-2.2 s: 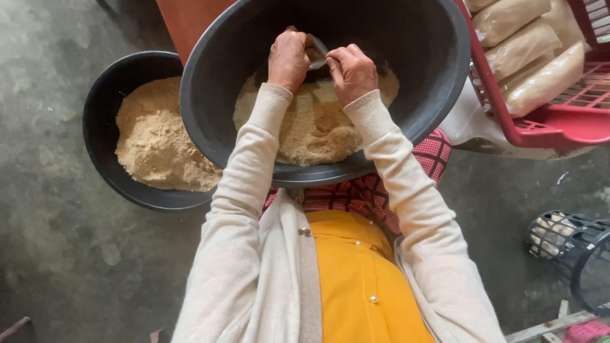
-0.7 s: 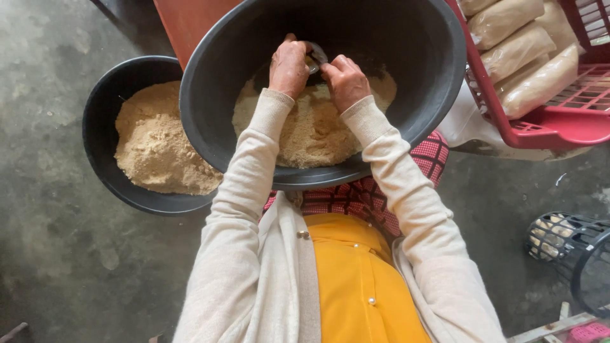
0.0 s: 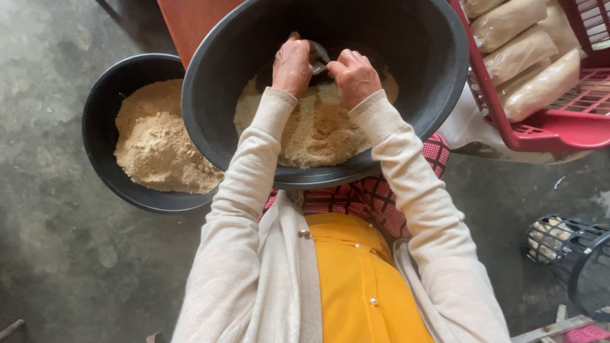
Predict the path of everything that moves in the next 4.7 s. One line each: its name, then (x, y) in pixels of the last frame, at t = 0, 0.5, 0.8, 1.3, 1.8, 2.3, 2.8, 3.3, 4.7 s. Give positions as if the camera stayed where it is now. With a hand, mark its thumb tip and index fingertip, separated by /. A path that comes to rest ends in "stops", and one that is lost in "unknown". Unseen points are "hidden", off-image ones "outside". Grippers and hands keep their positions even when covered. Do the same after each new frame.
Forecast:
small clear plastic bag: (317, 58) (318, 57) (318, 59) (316, 57) (315, 58) (316, 57) (317, 58) (314, 56) (320, 77)
metal spoon: (324, 64) (322, 69) (326, 66) (323, 65) (336, 62) (356, 98) (348, 109) (346, 62) (340, 102)
left hand: (302, 64)/(315, 54) (302, 62)/(316, 51) (300, 64)/(309, 58) (299, 62)/(307, 57) (296, 63)/(300, 61) (299, 63)/(305, 57) (295, 60)/(310, 51) (291, 60)/(303, 51) (424, 53)/(421, 46)
right hand: (339, 70)/(333, 69) (325, 72)/(324, 66) (332, 71)/(331, 68) (329, 68)/(329, 65) (352, 64)/(347, 63) (372, 92)/(370, 93) (367, 97)/(365, 99) (367, 51)/(365, 56) (449, 84)/(447, 91)

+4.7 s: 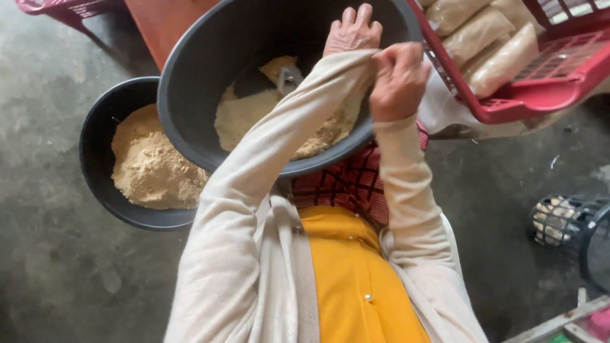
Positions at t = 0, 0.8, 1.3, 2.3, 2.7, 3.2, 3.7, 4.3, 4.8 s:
small clear plastic bag: (283, 73) (283, 73) (283, 73) (292, 72) (291, 66) (288, 59) (286, 55) stops
metal spoon: (297, 84) (297, 84) (297, 84) (301, 93) (301, 92) (300, 74) (288, 48) (288, 44) (287, 52)
left hand: (373, 39)/(371, 33) (423, 130)/(435, 93) (441, 163)/(437, 158) (289, 82)/(284, 59) (281, 64)/(288, 55) (278, 56)/(284, 47) (272, 59)/(270, 55) (280, 57)/(280, 51) (284, 58)/(283, 51)
right hand: (381, 53)/(384, 61) (423, 122)/(428, 126) (428, 107)/(445, 97) (318, 109)/(329, 107) (313, 107)/(328, 105) (313, 87)/(319, 82) (297, 54)/(299, 52) (300, 53)/(298, 49) (291, 56)/(292, 54)

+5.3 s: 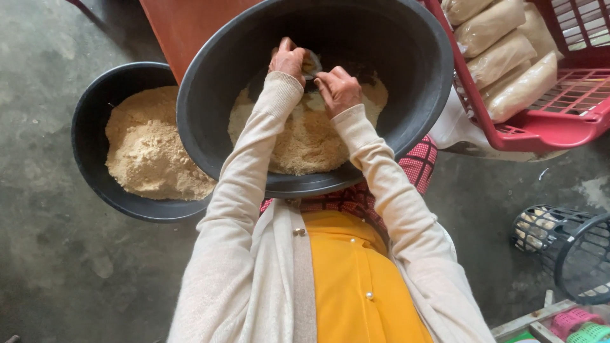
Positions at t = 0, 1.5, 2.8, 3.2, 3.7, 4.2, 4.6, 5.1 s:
metal spoon: (315, 76) (320, 69) (326, 72) (345, 74) (339, 118) (347, 109) (339, 67) (317, 66)
left hand: (303, 73)/(309, 57) (301, 70)/(306, 57) (302, 73)/(304, 56) (296, 71)/(306, 59) (299, 72)/(302, 55) (295, 73)/(305, 52) (296, 73)/(304, 49) (295, 61)/(302, 47)
right hand: (316, 79)/(315, 75) (322, 75)/(323, 69) (332, 76)/(332, 75) (375, 79)/(367, 78) (351, 111)/(349, 111) (377, 98)/(371, 99) (366, 59)/(359, 62) (321, 73)/(321, 66)

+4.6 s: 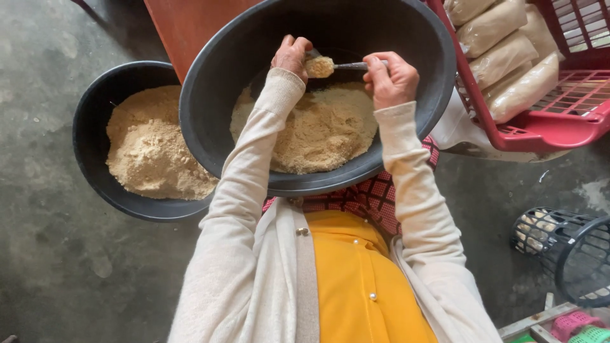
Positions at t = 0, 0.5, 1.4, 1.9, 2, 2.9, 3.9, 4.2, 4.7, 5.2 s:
small clear plastic bag: (313, 60) (311, 60) (312, 62) (310, 62) (310, 63) (310, 69) (318, 66) (324, 55) (327, 55) (298, 90)
metal spoon: (343, 66) (322, 64) (321, 72) (339, 78) (352, 101) (356, 137) stops
large black plastic basin: (317, 92) (317, 92) (317, 92) (317, 92) (317, 92) (317, 92) (317, 92) (317, 92) (317, 92) (344, 97)
left hand: (300, 72)/(308, 48) (299, 60)/(305, 45) (299, 63)/(306, 48) (296, 63)/(305, 46) (294, 65)/(304, 46) (302, 67)/(306, 48) (299, 63)/(303, 47) (301, 57)/(308, 35) (311, 50)/(317, 38) (275, 83)/(264, 81)
right hand: (370, 57)/(364, 60) (326, 70)/(325, 64) (328, 80)/(327, 74) (359, 92)/(356, 86) (372, 115)/(370, 108) (317, 77)/(316, 65) (323, 65)/(327, 51) (332, 57)/(338, 39) (369, 112)/(377, 96) (405, 147)/(407, 134)

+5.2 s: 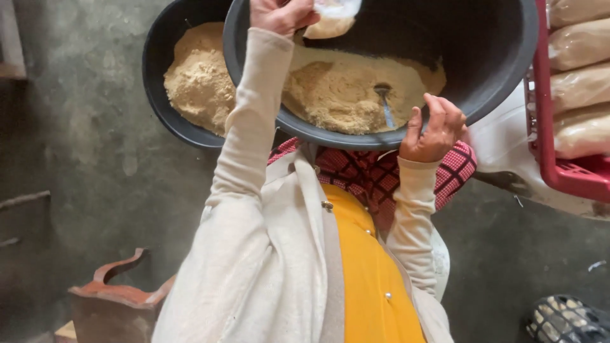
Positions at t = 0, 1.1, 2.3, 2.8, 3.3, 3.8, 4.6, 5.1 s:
small clear plastic bag: (333, 15) (268, 44) (238, 45) (287, 14) outside outside (344, 6) outside
large black plastic basin: (379, 43) (348, 36) (350, 39) (347, 33) (350, 41) (354, 36) (366, 44) (366, 44)
left hand: outside (258, 37)/(260, 28) (222, 32)/(220, 27) (280, 7)/outside outside outside outside outside
right hand: (419, 108)/(427, 96) (380, 108)/(376, 109) (386, 107)/(385, 106) (380, 104)/(379, 104) (384, 104)/(383, 102) (389, 97)/(394, 90) (348, 11)/(353, 10) (358, 4)/outside

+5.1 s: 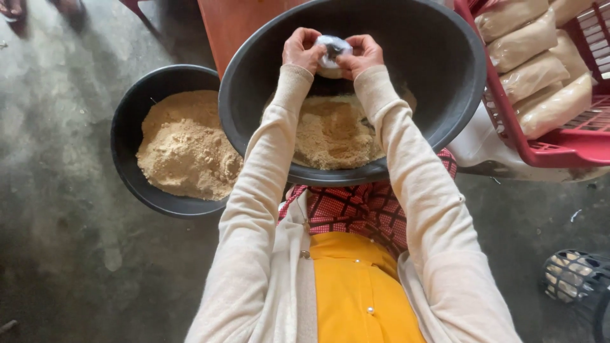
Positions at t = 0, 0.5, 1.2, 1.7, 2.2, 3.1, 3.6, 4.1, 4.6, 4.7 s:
small clear plastic bag: (332, 55) (334, 60) (332, 68) (337, 72) (333, 67) (345, 68) (337, 52) (335, 54) stops
metal spoon: hidden hidden hidden hidden hidden (378, 133) (381, 127) (375, 129) (363, 147) (366, 138)
left hand: (321, 48)/(321, 39) (315, 58)/(317, 45) (326, 55)/(322, 48) (327, 71)/(342, 58) (325, 72)/(324, 64) (331, 64)/(339, 59) (322, 54)/(334, 37) (320, 55)/(334, 39) (321, 54)/(333, 44) (320, 55)/(332, 43)
right hand: (338, 60)/(345, 43) (346, 63)/(349, 47) (345, 65)/(340, 57) (346, 83)/(345, 70) (337, 82)/(335, 74) (381, 148)/(382, 135) (391, 131)/(392, 128) (381, 131)/(380, 133) (368, 152)/(368, 146) (377, 145)/(377, 139)

